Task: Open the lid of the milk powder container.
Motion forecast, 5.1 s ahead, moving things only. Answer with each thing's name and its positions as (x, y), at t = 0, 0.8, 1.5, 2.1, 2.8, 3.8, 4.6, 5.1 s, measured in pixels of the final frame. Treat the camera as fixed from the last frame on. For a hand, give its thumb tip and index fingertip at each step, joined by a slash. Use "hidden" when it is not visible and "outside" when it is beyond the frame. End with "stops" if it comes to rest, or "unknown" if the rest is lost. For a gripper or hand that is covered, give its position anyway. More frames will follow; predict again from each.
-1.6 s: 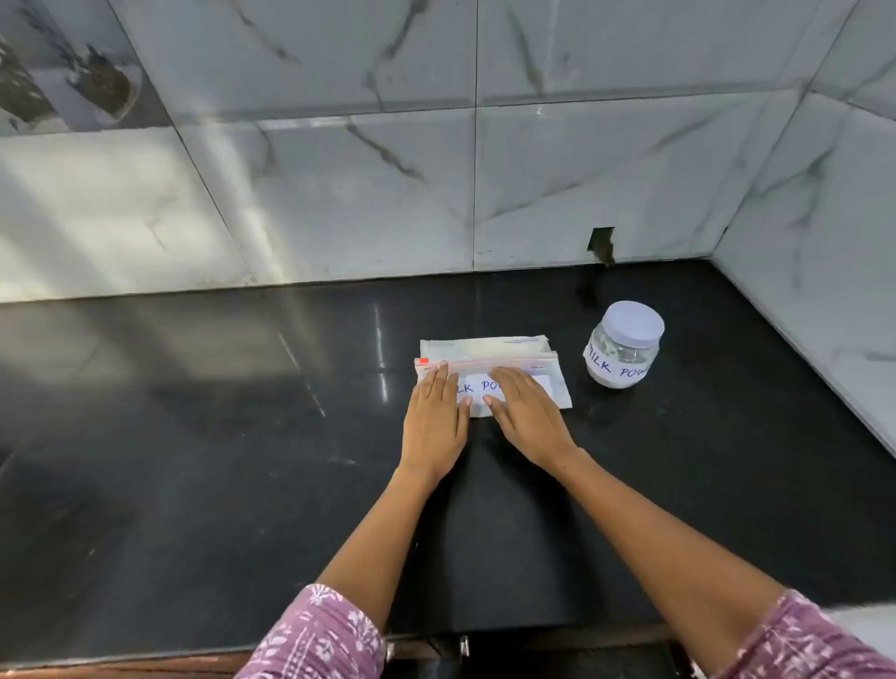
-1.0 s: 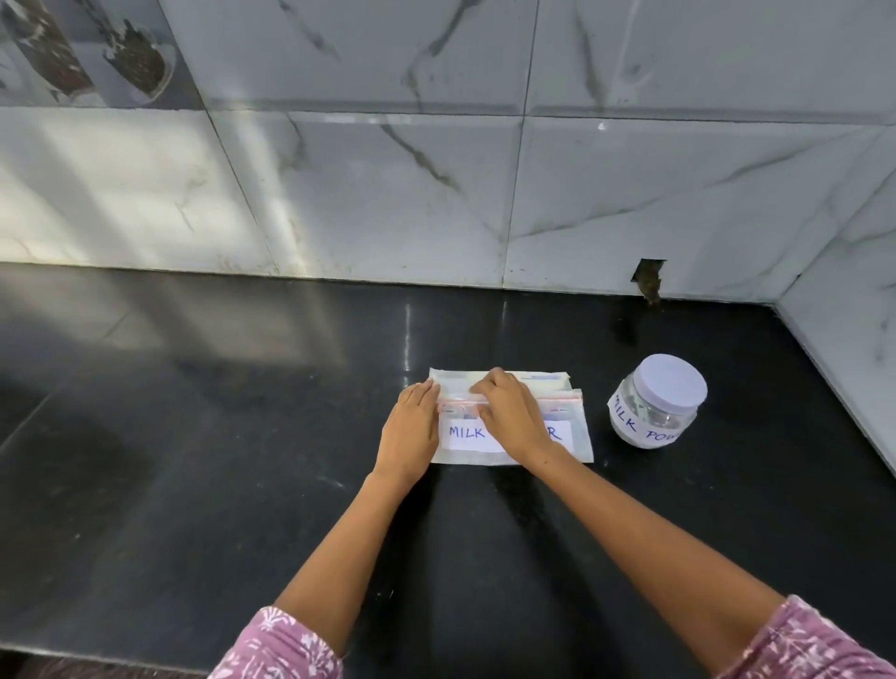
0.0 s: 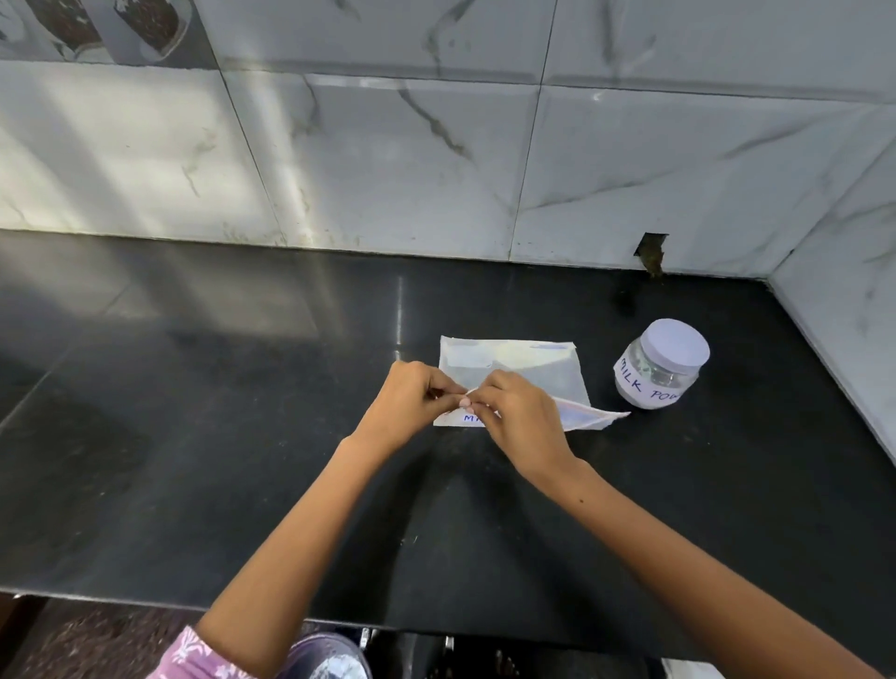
clear zip bag labelled milk powder: (514, 384) (516, 416) (519, 404) (523, 410) stops
clear jar labelled milk powder: (655, 372) (655, 372) (655, 372) (655, 372) (648, 375) (673, 417) stops
round white jar lid: (676, 344) (676, 344) (676, 344) (676, 344) (673, 343) (709, 384) (698, 389) (698, 388)
left hand: (467, 398)/(470, 397) (465, 494)/(478, 489) (461, 481)/(481, 472) (579, 468)/(576, 440) (666, 406)/(641, 356) (717, 419)/(674, 374) (700, 421)/(667, 380) (703, 423)/(662, 376)
right hand: (469, 401)/(467, 396) (586, 495)/(588, 488) (588, 477)/(596, 474) (645, 446)/(651, 448) (641, 355)/(672, 335) (683, 404)/(709, 380) (669, 410)/(667, 359) (667, 411)/(694, 351)

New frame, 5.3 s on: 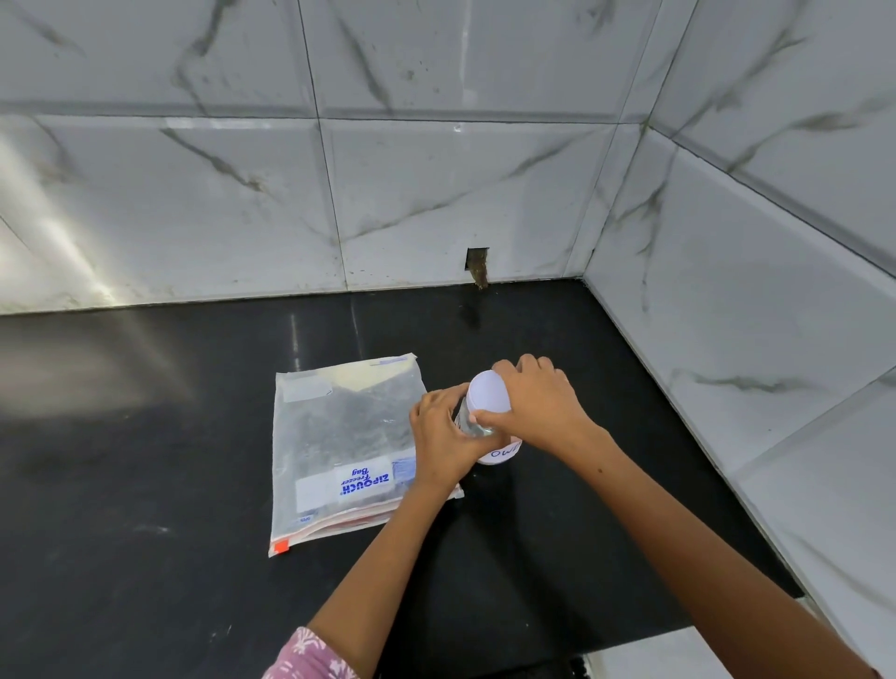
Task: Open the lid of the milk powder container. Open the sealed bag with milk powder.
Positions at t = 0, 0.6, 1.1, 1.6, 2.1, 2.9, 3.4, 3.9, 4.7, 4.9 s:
clear zip bag labelled milk powder: (356, 448) (356, 448) (356, 448) (356, 448) (355, 436) (331, 354) (316, 389) (307, 382) stops
clear jar labelled milk powder: (489, 426) (485, 422) (480, 419) (476, 419) (476, 419) (476, 419) (476, 419) (476, 419) (463, 428) (386, 464)
round white jar lid: (494, 395) (494, 370) (544, 463) (524, 482) stops
left hand: (509, 427)/(477, 388) (504, 419)/(467, 390) (503, 425)/(466, 393) (443, 449)/(424, 423) (335, 511)/(337, 500) (246, 348)/(277, 340) (230, 329)/(260, 320) (344, 314)/(346, 297) (353, 299)/(366, 299) (342, 297)/(358, 298)
right hand: (474, 413)/(494, 365) (477, 394)/(485, 329) (523, 481)/(564, 445) (494, 475)/(514, 453) (377, 505)/(379, 504) (380, 324)/(352, 310) (326, 336)/(343, 329) (372, 319)/(366, 312) (447, 435)/(456, 376) (370, 475)/(381, 404)

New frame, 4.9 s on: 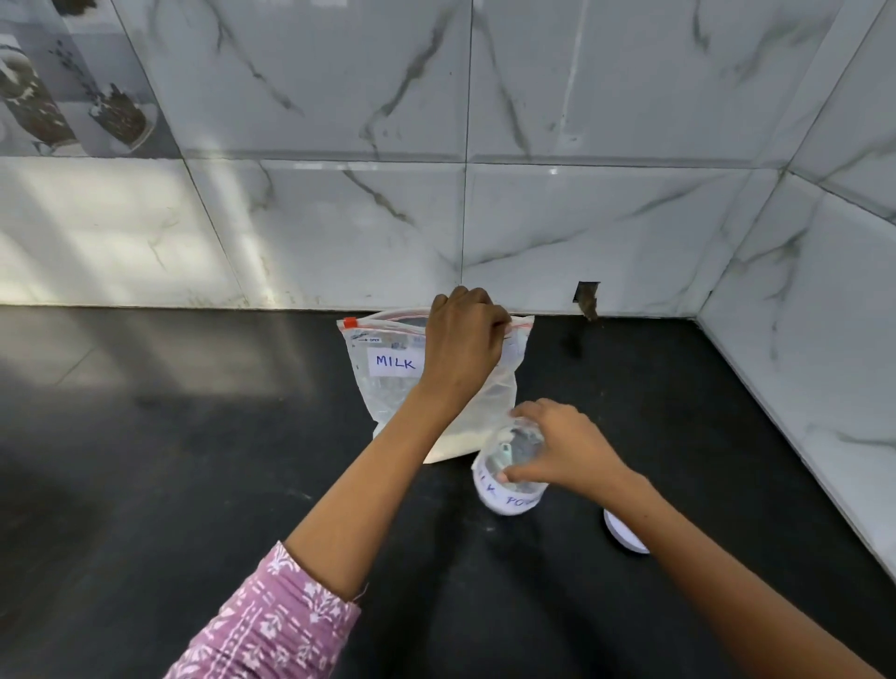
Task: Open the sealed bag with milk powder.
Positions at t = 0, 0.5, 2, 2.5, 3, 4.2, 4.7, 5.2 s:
clear zip bag labelled milk powder: (435, 385) (436, 380) (549, 400) (593, 342) (608, 367) (579, 343) (526, 373) (508, 379)
clear jar labelled milk powder: (511, 469) (438, 482) stops
left hand: (494, 313)/(504, 315) (496, 306)/(504, 308) (560, 309)/(550, 312) (606, 296)/(604, 294) (595, 306)/(584, 294) (597, 255)/(588, 262) (467, 292)/(464, 295) (444, 311)/(437, 312)
right hand: (498, 476)/(506, 414) (436, 472)/(465, 422) (586, 379)/(594, 371) (651, 328)/(680, 295) (635, 310)/(639, 307) (620, 422)/(630, 410) (623, 385)/(624, 380) (620, 380)/(619, 373)

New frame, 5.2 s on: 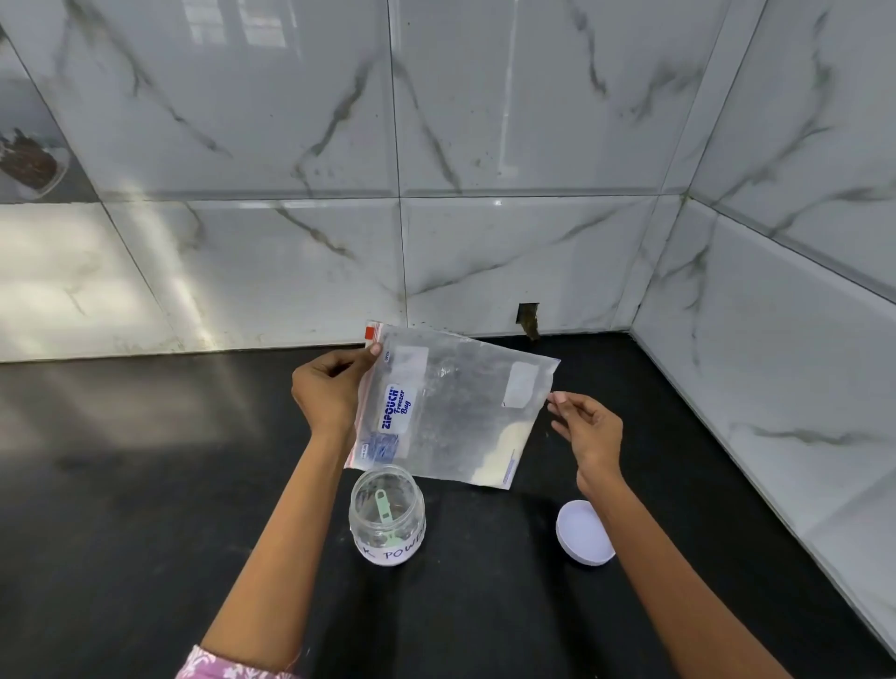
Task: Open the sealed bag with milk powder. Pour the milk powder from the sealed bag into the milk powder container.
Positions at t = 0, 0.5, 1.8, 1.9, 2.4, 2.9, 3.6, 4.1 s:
clear zip bag labelled milk powder: (449, 406) (446, 407) (449, 349) (455, 351) (465, 366) (445, 382) (430, 383) (426, 379)
left hand: (379, 345)/(372, 346) (374, 348)/(368, 346) (333, 310)/(336, 313) (344, 331)/(343, 327) (352, 428)/(355, 420) (352, 468)/(353, 466) (344, 465)/(346, 464) (343, 463)/(346, 463)
right hand: (557, 397)/(555, 391) (553, 367)/(551, 362) (516, 401)/(520, 383) (524, 409)/(528, 389) (551, 426)/(549, 402) (553, 409)/(549, 394) (555, 384)/(540, 390) (545, 431)/(552, 417)

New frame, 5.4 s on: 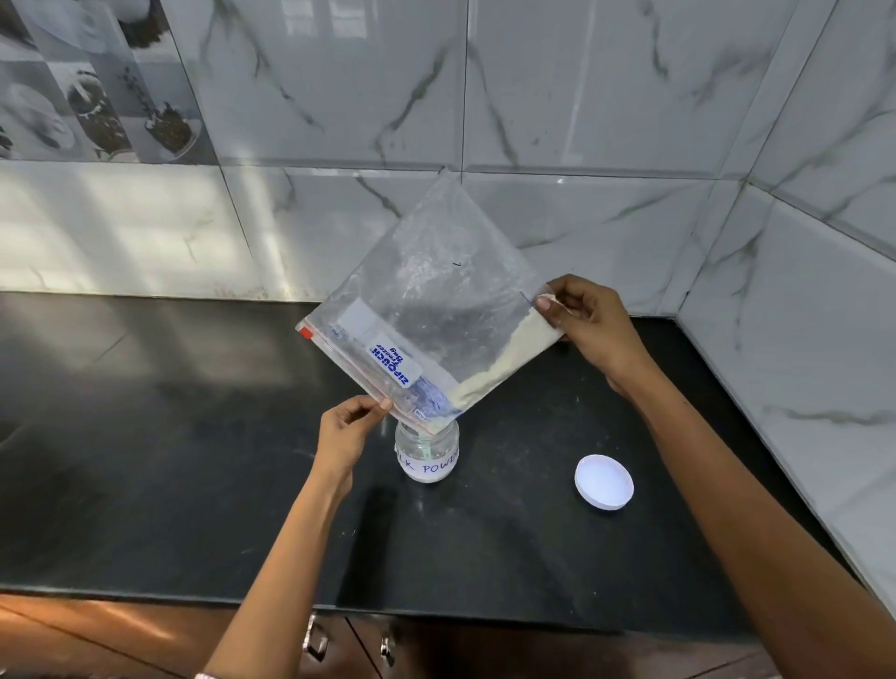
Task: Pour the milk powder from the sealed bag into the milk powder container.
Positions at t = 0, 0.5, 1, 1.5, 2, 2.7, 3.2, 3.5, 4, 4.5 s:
clear zip bag labelled milk powder: (434, 311) (421, 306) (419, 311) (422, 312) (409, 310) (394, 312) (400, 310) (400, 311) (406, 311) (409, 319)
left hand: (390, 402)/(394, 407) (394, 410)/(393, 413) (392, 414)/(392, 414) (393, 412)/(395, 413) (392, 415)/(392, 412) (389, 419)/(388, 416) (395, 418)/(397, 412) stops
right hand: (538, 296)/(536, 301) (521, 274)/(517, 284) (531, 300)/(527, 299) (547, 300)/(547, 293) (529, 281)/(527, 281) (507, 261)/(506, 264) (511, 261)/(512, 266) (513, 263)/(515, 265) (524, 298)/(531, 279) (535, 276)/(532, 270)

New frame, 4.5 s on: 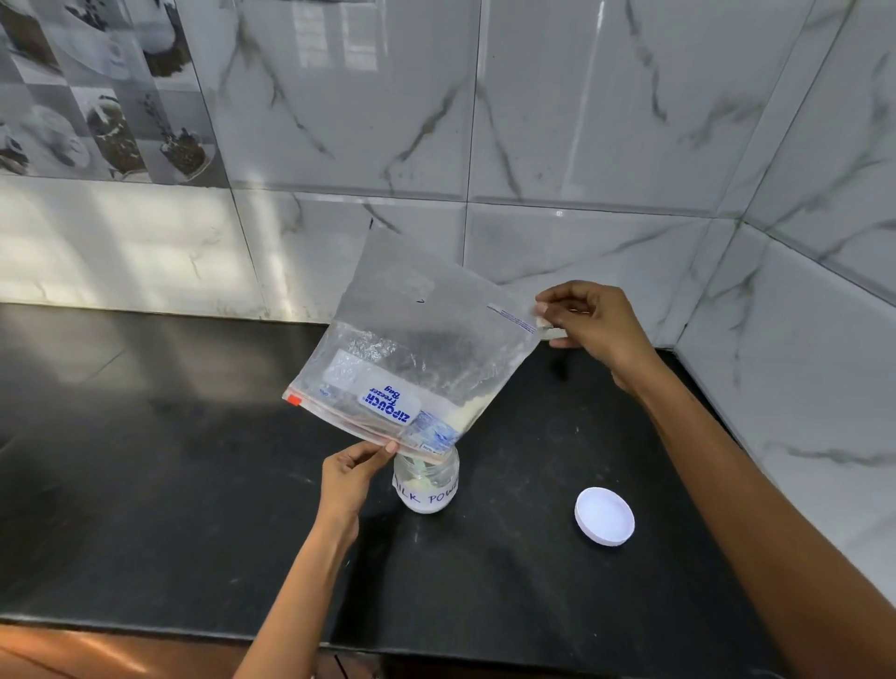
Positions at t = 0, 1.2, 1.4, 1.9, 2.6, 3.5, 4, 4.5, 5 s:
clear zip bag labelled milk powder: (413, 346) (407, 345) (407, 344) (406, 342) (407, 339) (401, 348) (406, 345) (389, 347) (397, 348)
right hand: (540, 308)/(537, 302) (562, 318)/(550, 306) (546, 308)/(539, 304) (526, 300)/(528, 306) (509, 305)/(511, 306) (489, 311)/(491, 317) (482, 307)/(485, 309) (462, 301)/(470, 301) (460, 414)/(463, 404)

